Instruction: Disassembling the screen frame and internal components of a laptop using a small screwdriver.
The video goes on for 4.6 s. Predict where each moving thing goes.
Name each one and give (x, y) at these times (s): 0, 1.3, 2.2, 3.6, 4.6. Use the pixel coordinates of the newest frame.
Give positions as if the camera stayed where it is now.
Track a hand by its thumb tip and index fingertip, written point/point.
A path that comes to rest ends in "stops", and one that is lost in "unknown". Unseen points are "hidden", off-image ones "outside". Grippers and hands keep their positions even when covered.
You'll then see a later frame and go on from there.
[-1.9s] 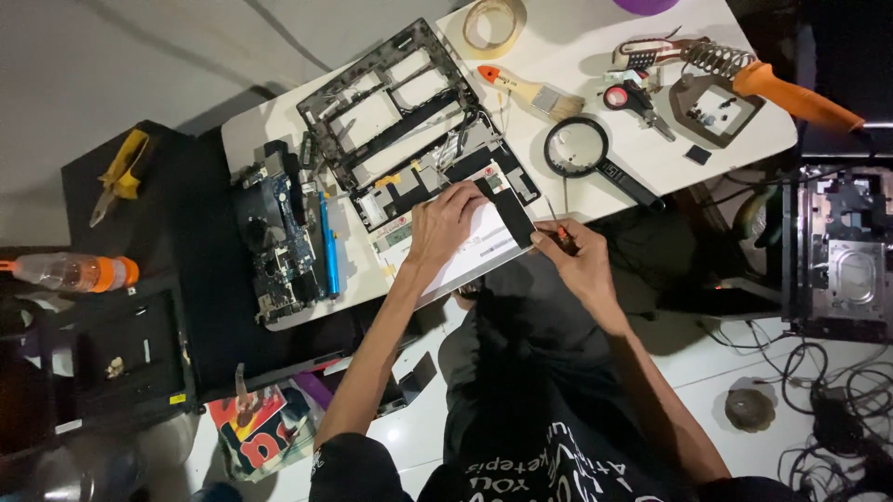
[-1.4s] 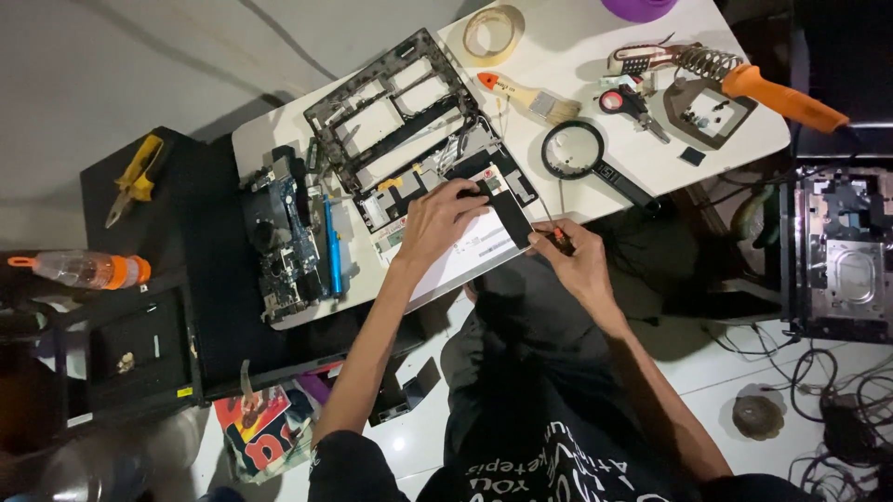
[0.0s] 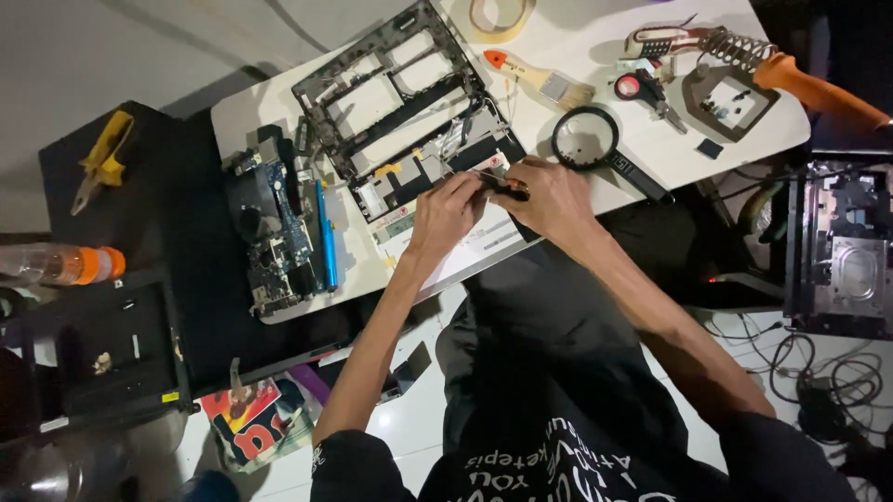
small orange-handled screwdriver: (511, 183) (499, 196) (482, 195) (481, 186) (476, 176)
piece of black adhesive tape: (491, 183) (473, 190) (457, 198) (456, 193) (453, 192)
left hand: (474, 189)/(485, 186) (471, 207)/(468, 191) (456, 223)/(452, 210) (453, 219)/(449, 200) (454, 229)/(452, 207)
right hand: (498, 200)/(509, 183) (494, 199)/(502, 199) (473, 197)/(477, 193) (472, 189)/(481, 186) (462, 182)/(482, 187)

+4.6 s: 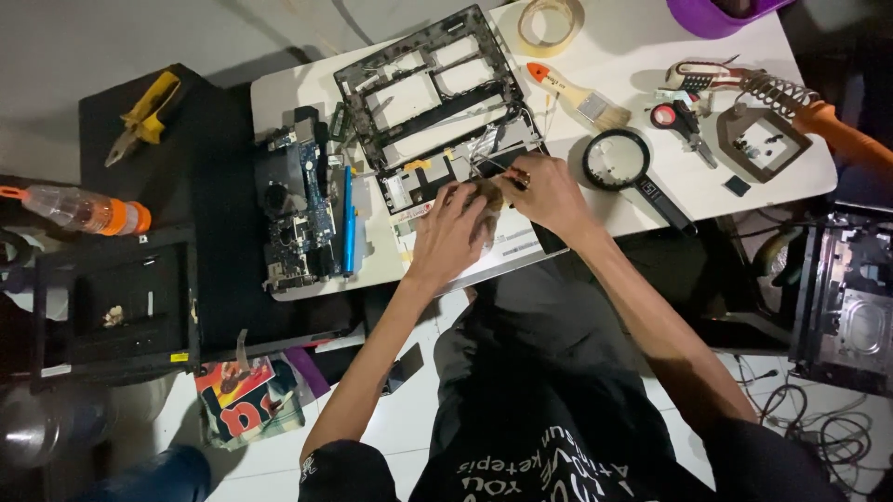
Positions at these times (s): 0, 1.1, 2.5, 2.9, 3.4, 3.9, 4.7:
small orange-handled screwdriver: (513, 174) (512, 167) (532, 173) (530, 171) (516, 173) stops
piece of black adhesive tape: (488, 187) (490, 185) (503, 192) stops
left hand: (483, 224)/(484, 202) (491, 224)/(485, 198) (493, 226)/(489, 202) (496, 223)/(490, 201) (495, 220)/(491, 198) (495, 223)/(491, 198) (494, 219)/(486, 173)
right hand: (500, 178)/(518, 186) (500, 175)/(518, 179) (525, 186)/(540, 196) (524, 184)/(521, 169) (516, 180)/(519, 176) (532, 171)/(523, 166) (527, 184)/(518, 169)

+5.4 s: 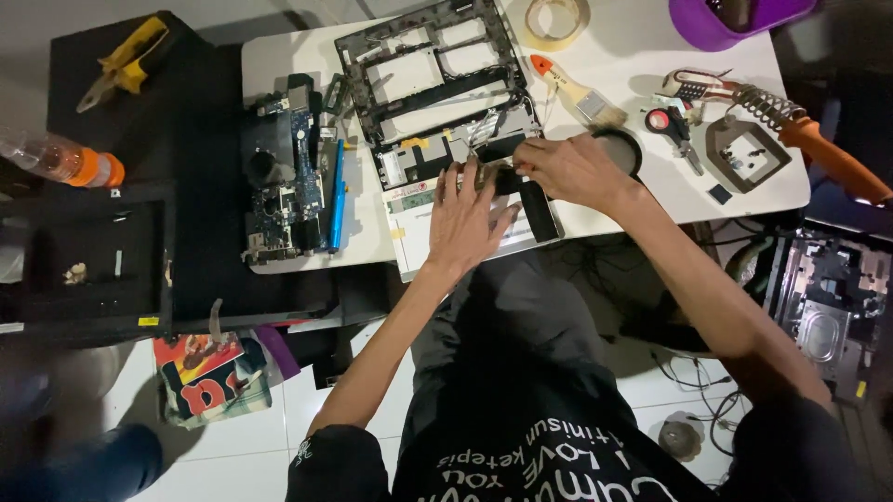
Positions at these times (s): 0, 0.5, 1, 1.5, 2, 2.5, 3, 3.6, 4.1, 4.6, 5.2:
small orange-handled screwdriver: (522, 167) (524, 174) (532, 179) (538, 166) (538, 183) (569, 215) (556, 195) (548, 201) (538, 191) (533, 193) (541, 178)
piece of black adhesive tape: (507, 180) (507, 181) (508, 180) (513, 175) (519, 190) (532, 198) (540, 183) (509, 179) (513, 202) (515, 204) (489, 192)
white-backed LCD panel: (470, 218) (467, 216) (467, 214) (468, 214) (469, 214) (470, 213) (482, 202) stops
left hand: (513, 206)/(495, 176) (515, 205)/(495, 171) (513, 209)/(494, 168) (516, 206)/(495, 173) (515, 211)/(497, 166) (510, 210)/(482, 150) (528, 195)/(534, 169) (522, 186)/(524, 164) (510, 192)/(519, 186) (513, 195)/(516, 192) (480, 186)/(483, 180)
right hand: (529, 170)/(532, 166) (537, 172)/(529, 164) (549, 183)/(540, 173) (544, 180)/(544, 164) (540, 183)/(547, 185) (572, 191)/(553, 194) (542, 197)/(551, 171) (530, 198)/(539, 193) (539, 197)/(536, 186) (536, 199)/(535, 186) (545, 183)/(542, 173)

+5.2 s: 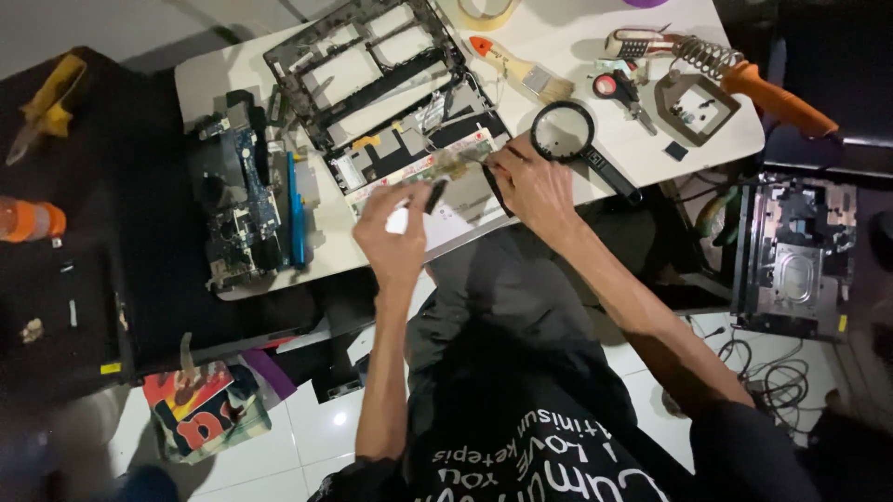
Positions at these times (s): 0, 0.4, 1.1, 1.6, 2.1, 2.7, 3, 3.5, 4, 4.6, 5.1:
small orange-handled screwdriver: (494, 167) (486, 166) (488, 186) (475, 236) (484, 276) (487, 275) (487, 270) (514, 218) (522, 210) (520, 224) (517, 226)
piece of black adhesive tape: (435, 195) (440, 187) (443, 196) (440, 235) (451, 256) (461, 248) (449, 241) (468, 233) (473, 227) (470, 241) (479, 241)
left hand: (426, 191)/(427, 184) (428, 195)/(422, 176) (441, 203)/(431, 179) (424, 230)/(422, 217) (436, 242)/(428, 225) (456, 242)/(447, 219) (459, 240)/(439, 216) (470, 233)/(454, 216) (460, 229)/(455, 227) (452, 238)/(465, 232) (459, 238)/(479, 231)
right hand: (499, 172)/(495, 162) (491, 174)/(480, 161) (462, 193)/(487, 199) (474, 267)/(450, 247) (465, 262)/(463, 256) (472, 259)/(464, 253) (470, 249)/(461, 247) (482, 228)/(482, 219) (488, 224)/(491, 212) (495, 238)/(490, 232) (497, 238)/(488, 232)

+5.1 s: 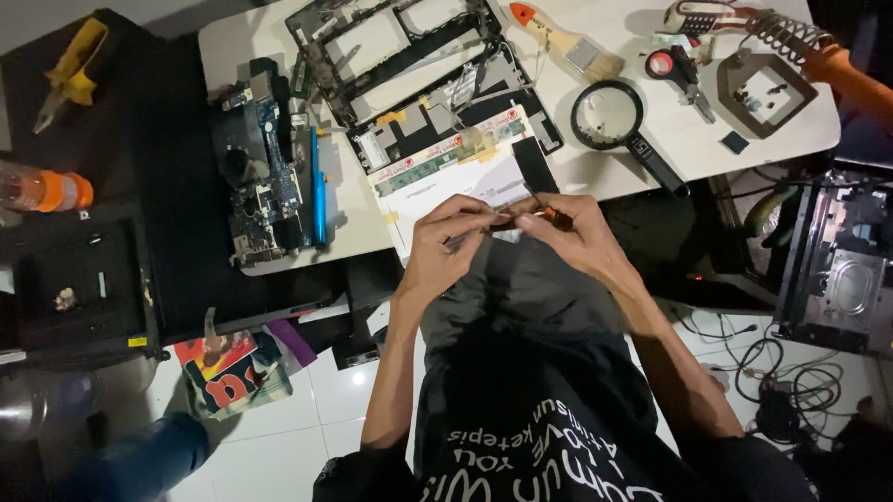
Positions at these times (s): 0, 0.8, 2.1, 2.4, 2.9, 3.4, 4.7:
small orange-handled screwdriver: (547, 212) (548, 217) (561, 208) (549, 218) (563, 210) (547, 229) (530, 242)
left hand: (483, 221)/(504, 216) (487, 224)/(497, 217) (506, 247)/(509, 219) (503, 236)/(502, 231) (504, 231)/(510, 223) (507, 236)/(500, 227) (488, 239)/(489, 240)
right hand: (524, 222)/(515, 215) (513, 242)/(517, 232) (520, 231)/(521, 217) (517, 234)/(513, 229) (517, 220)/(522, 207) (507, 234)/(508, 228) (497, 239)/(512, 252)

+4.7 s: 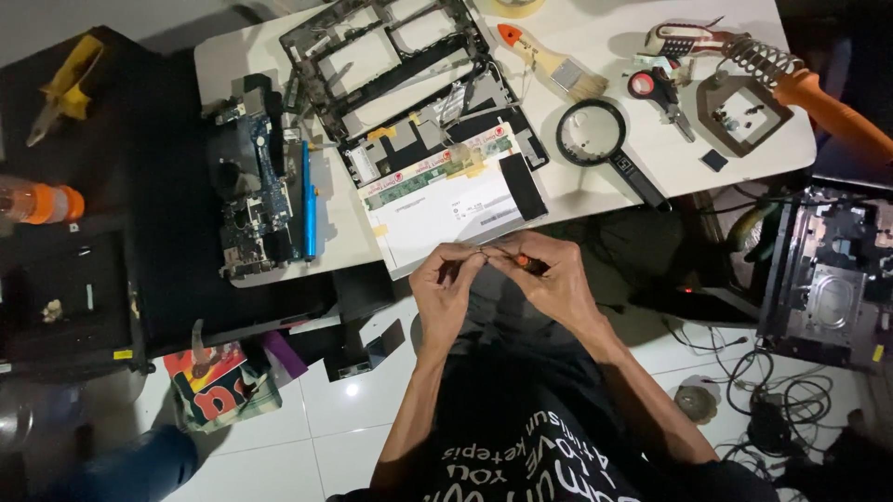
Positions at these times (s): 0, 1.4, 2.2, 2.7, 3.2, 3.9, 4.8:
small orange-handled screwdriver: (520, 259) (512, 148) (492, 136) (502, 162) (508, 173) (506, 168) (509, 187)
left hand: (479, 255)/(481, 256) (447, 278)/(445, 272) (477, 202)/(465, 185) (499, 213)/(466, 183) (517, 230)/(468, 187) (517, 237)/(471, 173) (516, 231)/(474, 184)
right hand: (487, 256)/(502, 269) (513, 164)/(494, 162) (511, 150)/(506, 154) (504, 152)/(502, 144) (515, 154)/(512, 156) (512, 169)/(507, 161) (527, 173)/(519, 179)

